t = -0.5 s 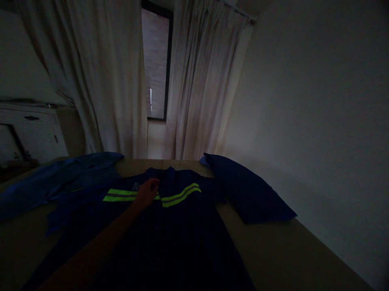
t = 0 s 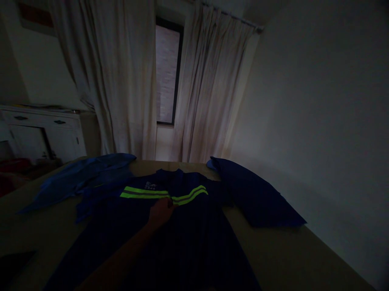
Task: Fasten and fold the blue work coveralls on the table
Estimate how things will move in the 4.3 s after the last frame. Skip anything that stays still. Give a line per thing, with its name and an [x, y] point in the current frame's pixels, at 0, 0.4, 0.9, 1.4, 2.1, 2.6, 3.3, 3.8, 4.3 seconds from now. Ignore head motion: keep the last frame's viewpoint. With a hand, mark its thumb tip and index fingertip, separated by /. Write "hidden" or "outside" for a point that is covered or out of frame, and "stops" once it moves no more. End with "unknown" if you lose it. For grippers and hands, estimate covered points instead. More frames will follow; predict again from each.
left hand: [175, 204]/[171, 207] [162, 196]/[165, 196] [169, 212]/[170, 197] [166, 205]/[167, 204] [166, 205]/[168, 204] [166, 205]/[168, 203] [171, 203]/[169, 203] [170, 204]/[170, 203] [163, 201]/[168, 202]

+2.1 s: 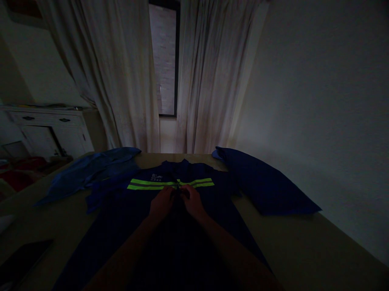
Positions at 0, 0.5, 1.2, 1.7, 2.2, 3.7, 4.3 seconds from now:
right hand: [182, 195]/[179, 190] [182, 195]/[177, 190] [182, 195]/[179, 192] [182, 196]/[180, 193] [172, 201]/[178, 194] [177, 193]/[178, 193] [179, 191]/[179, 190]

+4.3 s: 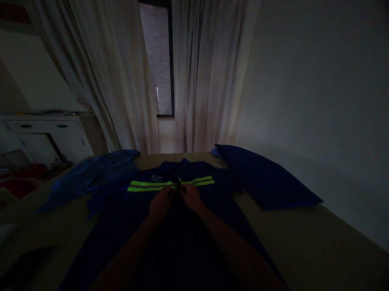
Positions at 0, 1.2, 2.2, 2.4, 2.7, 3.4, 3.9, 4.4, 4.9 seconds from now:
left hand: [171, 195]/[174, 193] [170, 194]/[173, 195] [172, 191]/[173, 191] [171, 193]/[173, 191] [170, 192]/[172, 190] [173, 194]/[175, 188] [173, 193]/[175, 192] [166, 189]/[171, 187] [171, 209]/[177, 207]
right hand: [180, 191]/[179, 190] [175, 193]/[175, 193] [176, 194]/[175, 194] [176, 193]/[175, 194] [176, 193]/[175, 193] [179, 191]/[177, 191] [177, 190]/[177, 189] [181, 214]/[179, 208] [171, 217]/[179, 208]

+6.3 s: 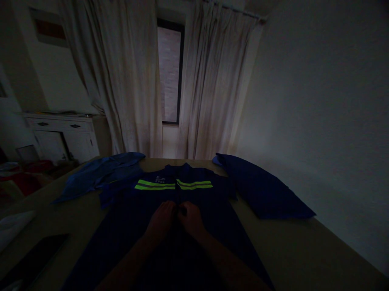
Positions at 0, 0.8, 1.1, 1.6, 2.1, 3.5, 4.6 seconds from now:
navy work coveralls with neon reflective stripes: [176, 224] [176, 225] [177, 225] [176, 225] [176, 224] [178, 217] [178, 216]
left hand: [172, 209]/[175, 213] [172, 209]/[176, 213] [175, 208]/[177, 212] [174, 207]/[174, 209] [174, 212]/[177, 210] [173, 227]/[179, 227] [173, 223]/[179, 219]
right hand: [178, 212]/[177, 209] [178, 212]/[178, 211] [178, 212]/[178, 211] [177, 209]/[177, 211] [179, 209]/[178, 209] [179, 233]/[186, 228] [180, 223]/[184, 218]

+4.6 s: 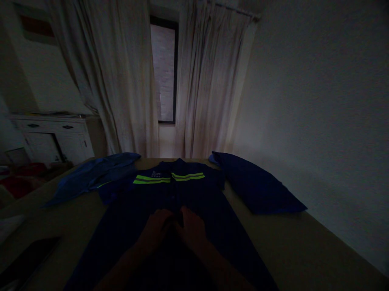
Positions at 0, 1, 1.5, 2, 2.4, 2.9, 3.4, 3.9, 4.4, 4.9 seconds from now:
left hand: [169, 221]/[175, 217] [170, 216]/[173, 218] [169, 218]/[172, 220] [169, 217]/[172, 220] [168, 216]/[172, 218] [171, 216]/[171, 219] [170, 217]/[170, 219] [171, 216]/[172, 214] [170, 217]/[173, 218] [172, 206]/[176, 200]
right hand: [175, 221]/[180, 216] [178, 215]/[176, 218] [177, 219]/[176, 218] [177, 218]/[174, 217] [175, 218]/[175, 217] [175, 218]/[176, 218] [175, 217]/[176, 217] [177, 214]/[176, 215] [181, 219]/[178, 212] [173, 243]/[183, 235]

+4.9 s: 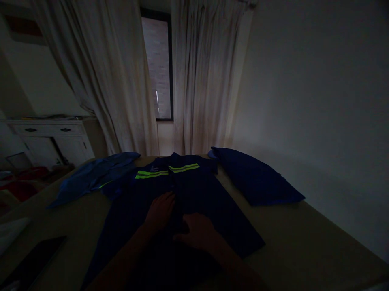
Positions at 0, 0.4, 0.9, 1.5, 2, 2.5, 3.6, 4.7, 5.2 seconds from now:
left hand: [173, 202]/[176, 197] [171, 219]/[175, 221] [173, 223]/[177, 226] [174, 227]/[178, 227] [172, 227]/[175, 228] [173, 227]/[176, 228] [173, 227]/[176, 228] [173, 228]/[176, 231] [174, 230]/[175, 231]
right hand: [174, 237]/[184, 229] [179, 233]/[182, 226] [178, 235]/[183, 228] [179, 225]/[183, 225] stops

